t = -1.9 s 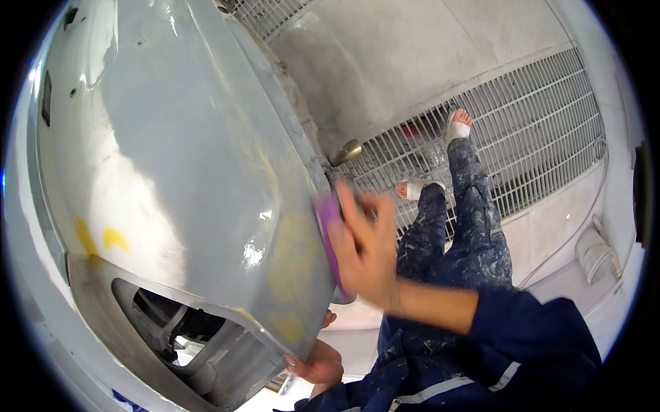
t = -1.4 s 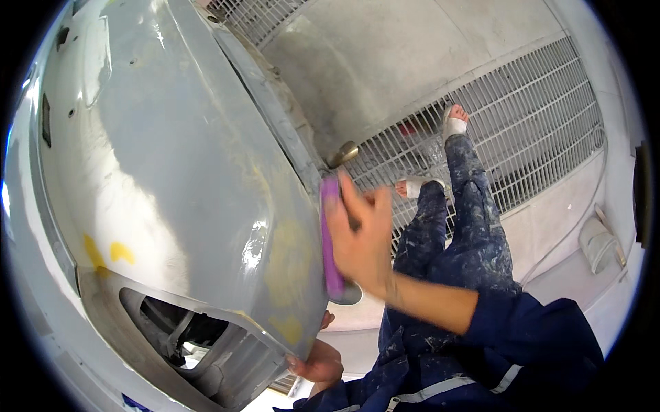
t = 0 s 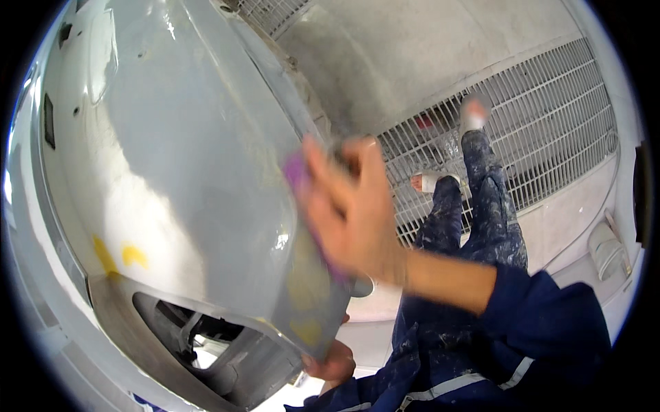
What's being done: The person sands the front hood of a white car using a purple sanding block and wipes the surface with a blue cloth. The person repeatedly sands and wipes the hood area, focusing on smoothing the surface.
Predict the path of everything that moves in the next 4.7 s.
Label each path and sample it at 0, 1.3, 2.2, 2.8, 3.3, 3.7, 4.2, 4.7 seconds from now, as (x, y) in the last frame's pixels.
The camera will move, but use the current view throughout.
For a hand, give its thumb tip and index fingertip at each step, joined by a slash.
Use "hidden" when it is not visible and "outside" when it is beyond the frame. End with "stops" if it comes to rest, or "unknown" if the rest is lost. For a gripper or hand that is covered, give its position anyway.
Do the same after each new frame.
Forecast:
purple sandpaper sheet: (304, 196) (327, 309) (306, 268) (316, 240) (316, 274) (329, 249) (307, 284) (294, 321)
dark grey sanding block: (338, 185) (351, 291) (332, 251) (339, 222) (346, 259) (352, 229) (338, 266) (326, 302)
blue cloth: hidden (146, 404) (117, 365) outside outside outside outside outside
left hand: (303, 362)/(303, 319) (144, 402)/(124, 382) (170, 411)/(154, 394) outside/(158, 411) outside outside outside outside
right hand: (300, 221)/(304, 166) (322, 300)/(323, 256) (295, 258)/(297, 207) (304, 236)/(309, 185) (319, 285)/(317, 240) (318, 251)/(317, 203) (317, 285)/(314, 243) (307, 318)/(297, 281)

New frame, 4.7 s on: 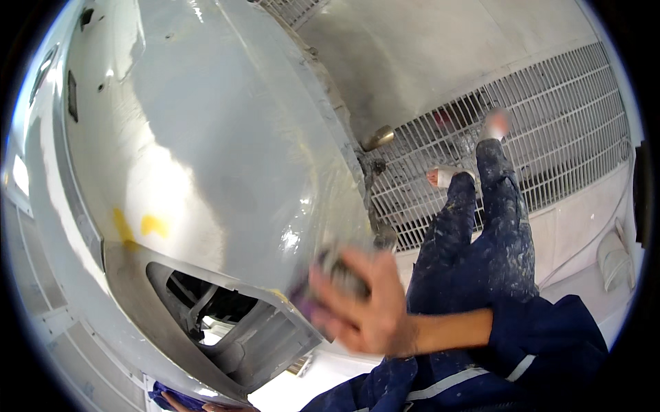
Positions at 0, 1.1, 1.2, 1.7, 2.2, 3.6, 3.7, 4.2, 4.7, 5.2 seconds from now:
purple sandpaper sheet: (307, 299) (334, 236) (332, 236) (357, 272) (327, 196) (366, 223) (367, 265) (371, 193) (369, 236) (354, 187)
dark grey sanding block: (340, 282) (364, 223) (363, 223) (383, 255) (359, 195) (389, 204) (388, 247) (392, 173) (390, 221) (380, 181)
left hand: outside/(170, 406) outside outside outside outside/(154, 395) outside/(163, 399) outside/(167, 398) outside/(162, 399) outside/(155, 395) outside/(156, 393)
right hand: (319, 298)/(314, 259) (349, 272)/(353, 227) (345, 260)/(349, 213) (362, 278)/(366, 238) (335, 215)/(341, 167) (367, 203)/(386, 171) (368, 233)/(386, 199) (376, 162)/(400, 140) (368, 211)/(392, 178) (362, 197)/(365, 149)

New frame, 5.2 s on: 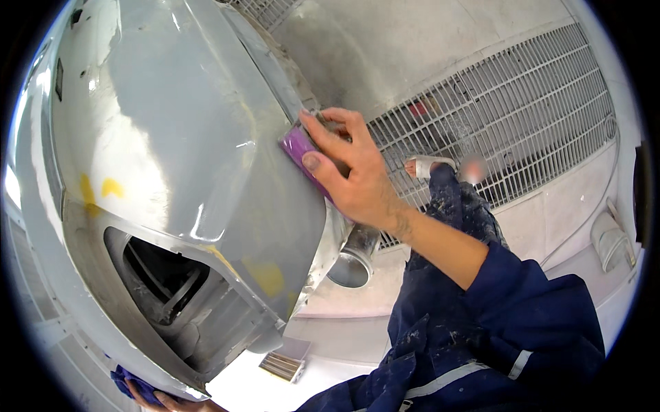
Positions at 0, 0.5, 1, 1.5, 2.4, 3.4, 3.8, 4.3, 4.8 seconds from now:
purple sandpaper sheet: (303, 157) (310, 176) (268, 128) (250, 158) (327, 209) (331, 211) (363, 162) (327, 206) (326, 186)
dark grey sanding block: (330, 149) (332, 159) (301, 124) (285, 152) (352, 193) (358, 188) (355, 189) (351, 191) (349, 170)
right hand: (312, 166)/(312, 119) (315, 176)/(302, 146) (274, 123)/(269, 85) (265, 149)/(269, 107) (323, 186)/(343, 153) (332, 178)/(362, 152) (354, 128)/(363, 121) (330, 199)/(331, 158) (326, 157)/(324, 124)

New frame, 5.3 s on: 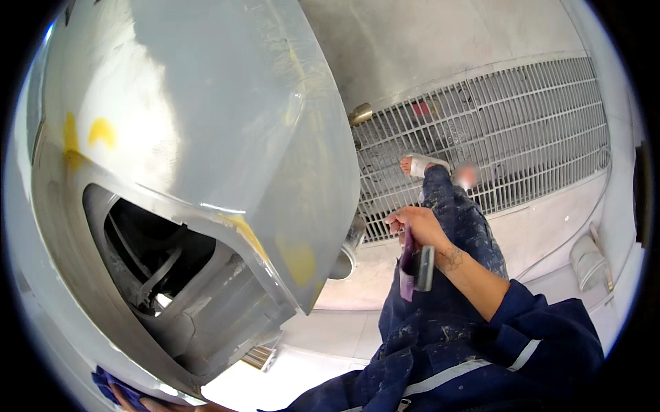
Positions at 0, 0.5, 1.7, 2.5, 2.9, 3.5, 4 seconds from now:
purple sandpaper sheet: (407, 264) (466, 267) (358, 287) (348, 303) (351, 299) (353, 299) (387, 283)
dark grey sanding block: (426, 268) (485, 268) (369, 302) (362, 280) (350, 290) (349, 292) (386, 278)
blue cloth: (124, 391) (209, 402) (336, 275) stops
left hand: (149, 411)/(104, 386) outside (348, 298)/(362, 283) (335, 303)/(343, 287) (347, 298)/(352, 281) (347, 299)/(356, 283) (360, 267)/(348, 266)
right hand: (399, 216)/(389, 223) (455, 217)/(447, 227) (359, 280)/(358, 269) (353, 278)/(351, 260) (346, 298)/(340, 279) (352, 300)/(341, 284) (376, 280)/(375, 265)

